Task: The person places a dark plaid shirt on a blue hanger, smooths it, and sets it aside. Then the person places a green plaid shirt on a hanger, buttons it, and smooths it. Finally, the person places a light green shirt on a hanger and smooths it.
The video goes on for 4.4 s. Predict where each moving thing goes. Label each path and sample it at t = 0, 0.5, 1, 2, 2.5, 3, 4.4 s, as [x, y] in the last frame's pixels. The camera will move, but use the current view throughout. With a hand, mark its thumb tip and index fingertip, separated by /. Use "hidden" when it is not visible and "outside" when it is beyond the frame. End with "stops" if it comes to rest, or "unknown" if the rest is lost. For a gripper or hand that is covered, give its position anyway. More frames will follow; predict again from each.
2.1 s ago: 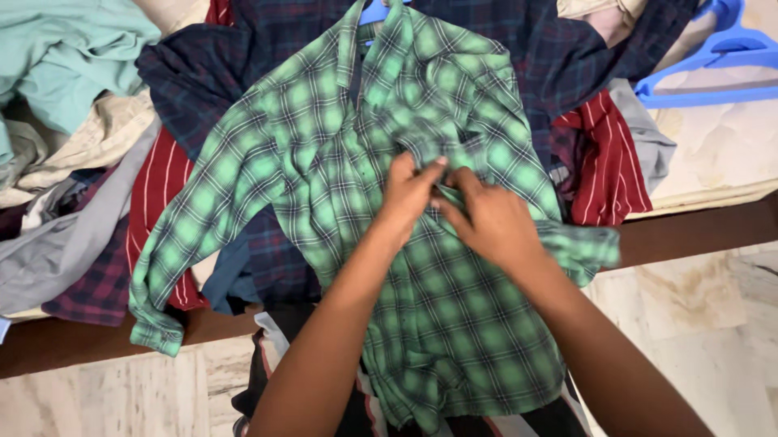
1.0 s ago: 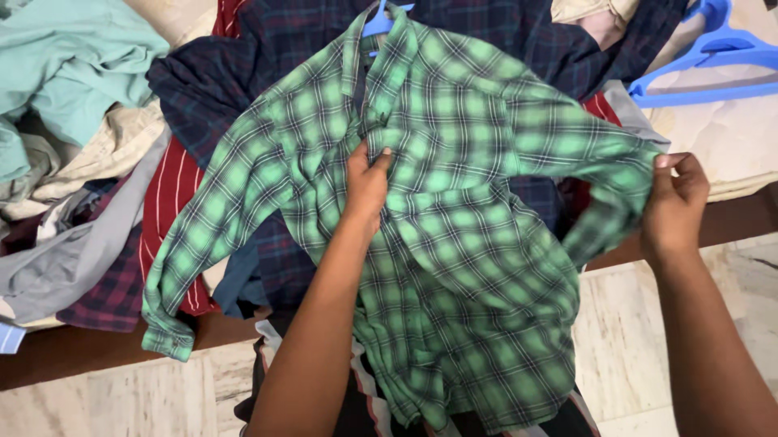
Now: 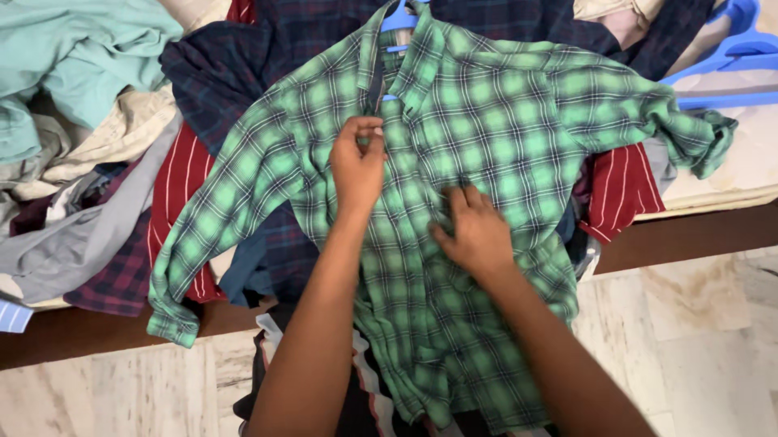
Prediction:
green plaid shirt: [416, 216] [413, 222] [411, 230] [403, 226] [406, 227] [409, 224] [419, 225]
left hand: [379, 135]/[382, 125] [357, 149]/[344, 114] [370, 156]/[367, 128] [370, 167]/[379, 126] [374, 182]/[367, 172] [390, 169]/[380, 136] [413, 163]/[410, 148]
right hand: [434, 225]/[449, 192] [399, 187]/[413, 173] [387, 190]/[395, 178] [394, 185]/[397, 164] [408, 176]/[412, 169] [410, 170]/[414, 165] [415, 155]/[415, 151]

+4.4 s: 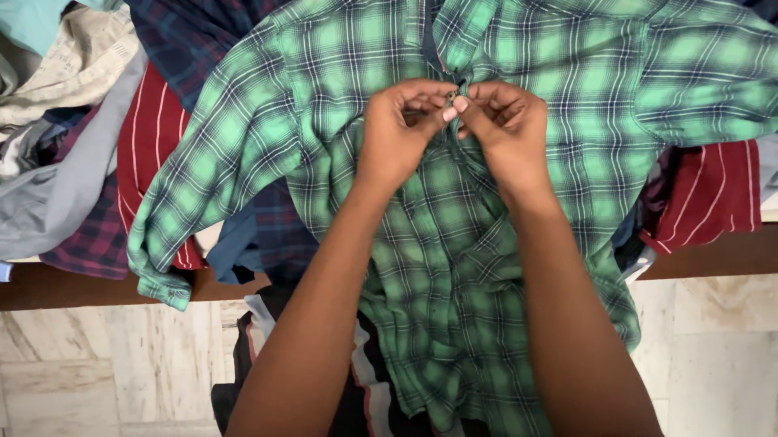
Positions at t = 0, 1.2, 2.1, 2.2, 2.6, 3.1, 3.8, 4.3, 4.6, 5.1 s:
green plaid shirt: [452, 192] [450, 189] [450, 187] [449, 186] [447, 186] [449, 182] [450, 180] [454, 183] [445, 167] [453, 167]
left hand: [455, 111]/[454, 90] [443, 99]/[440, 96] [447, 103]/[460, 85] [444, 100]/[448, 92] [444, 102]/[445, 96] [446, 94]/[452, 88] [452, 93]/[450, 91] [434, 123]/[414, 106] [424, 155]/[417, 130] [428, 154]/[431, 124]
right hand: [459, 101]/[460, 94] [458, 104]/[461, 92] [455, 113]/[466, 102] [455, 111]/[464, 101] [458, 107]/[465, 100] [460, 106]/[464, 101] [463, 111]/[468, 106] [505, 80]/[507, 85] [460, 151]/[483, 131] [472, 155]/[476, 148]

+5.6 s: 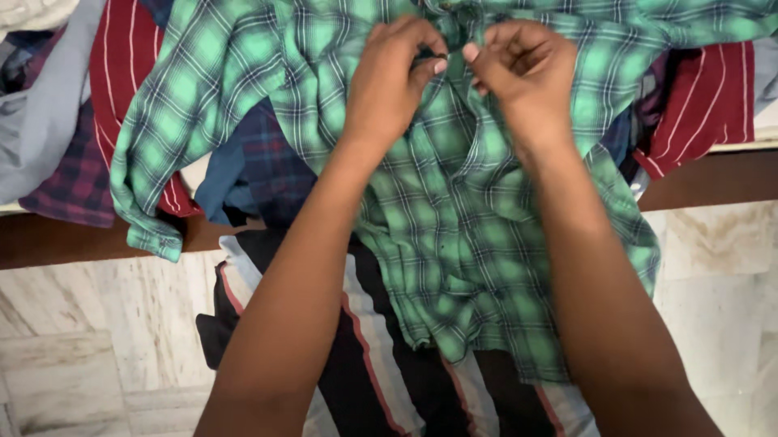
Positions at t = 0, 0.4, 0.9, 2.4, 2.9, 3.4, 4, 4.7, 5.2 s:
green plaid shirt: [447, 115] [446, 107] [445, 105] [441, 99] [442, 102] [440, 105] [445, 109] [448, 106] [449, 100]
left hand: [442, 61]/[434, 50] [449, 65]/[440, 45] [448, 54]/[436, 48] [446, 53]/[438, 42] [445, 52]/[437, 41] [429, 57]/[432, 48] [438, 59]/[439, 51] [444, 56]/[481, 14] [456, 58]/[449, 47]
right hand: [472, 48]/[482, 42] [457, 50]/[466, 47] [460, 51]/[464, 46] [461, 52]/[473, 41] [455, 58]/[459, 45] [453, 63]/[457, 49] [451, 67]/[457, 54] [456, 70]/[464, 54] [471, 57]/[475, 36]

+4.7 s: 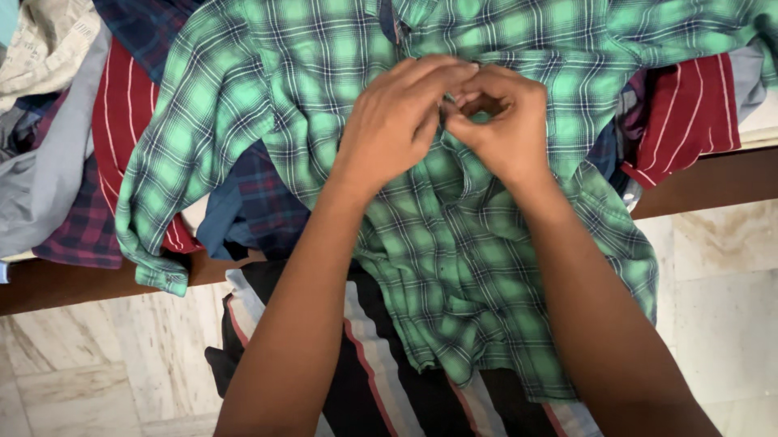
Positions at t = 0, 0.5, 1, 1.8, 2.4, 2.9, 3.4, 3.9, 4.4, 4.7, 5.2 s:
left hand: [436, 99]/[467, 61] [447, 100]/[439, 90] [447, 87]/[450, 70] [447, 88]/[446, 78] [451, 87]/[436, 83] [425, 166]/[412, 154] [411, 145]/[430, 121] [441, 149]/[440, 125] [446, 149]/[440, 136] [447, 145]/[434, 138] [449, 146]/[441, 137]
right hand: [449, 107]/[455, 92] [461, 96]/[464, 77] [464, 96]/[462, 77] [464, 97]/[464, 87] [452, 104]/[458, 90] [477, 143]/[474, 126] [435, 163]/[457, 129] [462, 142]/[469, 140] [460, 137]/[463, 130] [465, 127]/[473, 120] [461, 138]/[462, 131]

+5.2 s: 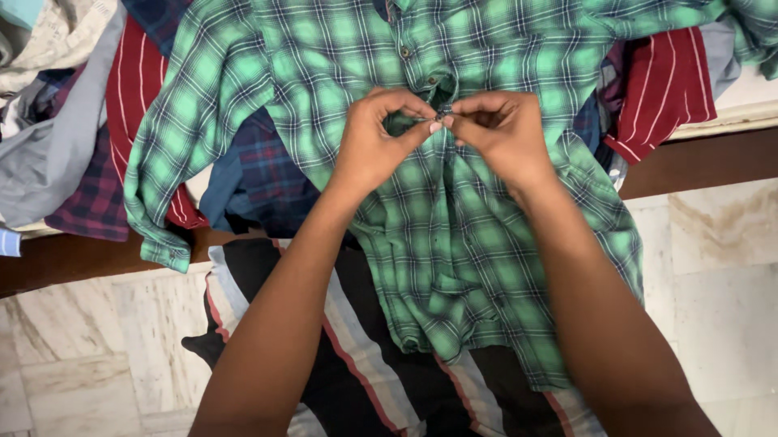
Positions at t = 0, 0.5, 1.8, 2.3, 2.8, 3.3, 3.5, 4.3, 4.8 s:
green plaid shirt: [439, 119] [437, 118] [443, 123] [441, 117] [443, 114] [442, 112] [443, 112] [433, 102] [428, 106]
left hand: [437, 126]/[430, 118] [435, 127]/[426, 119] [440, 128]/[434, 116] [439, 113]/[440, 101] [441, 107]/[439, 100] [433, 112]/[425, 104] [422, 151]/[423, 145] [431, 158]/[435, 148] [415, 189]/[405, 184]
right hand: [450, 121]/[451, 114] [447, 127]/[451, 118] [453, 121]/[454, 104] [457, 116]/[457, 109] [455, 113]/[456, 106] [487, 109]/[489, 101] [480, 157]/[483, 152] [439, 169]/[454, 148] [447, 156]/[456, 143]

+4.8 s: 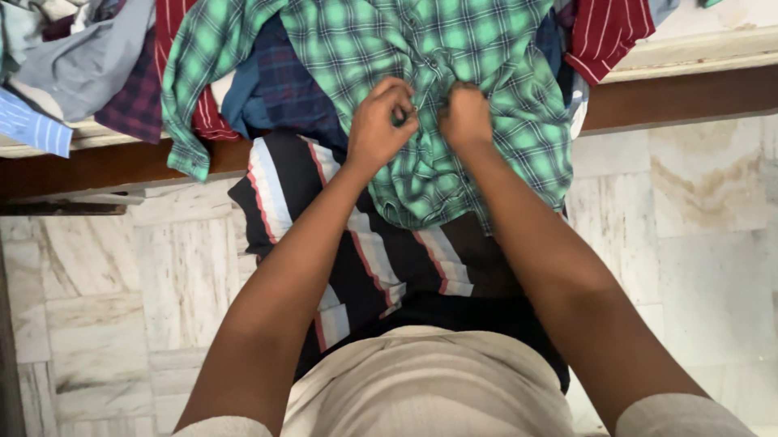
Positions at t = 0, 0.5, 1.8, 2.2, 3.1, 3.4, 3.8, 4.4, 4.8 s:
green plaid shirt: [425, 51] [426, 51] [424, 56] [423, 55] [424, 62] [420, 61] [414, 66] [417, 66] [430, 55]
left hand: [412, 117]/[403, 110] [415, 112]/[414, 101] [422, 128]/[420, 120] [421, 127]/[420, 118] [423, 129]/[426, 119] [405, 127]/[426, 90] [419, 121]/[418, 114] [423, 112]/[428, 104] [444, 67]/[442, 64]
right hand: [443, 108]/[451, 96] [448, 107]/[447, 105] [432, 124]/[439, 118] [432, 124]/[434, 117] [431, 128]/[435, 121] [427, 129]/[432, 119] [428, 126]/[432, 117] [433, 120]/[437, 112] [456, 83]/[459, 78]

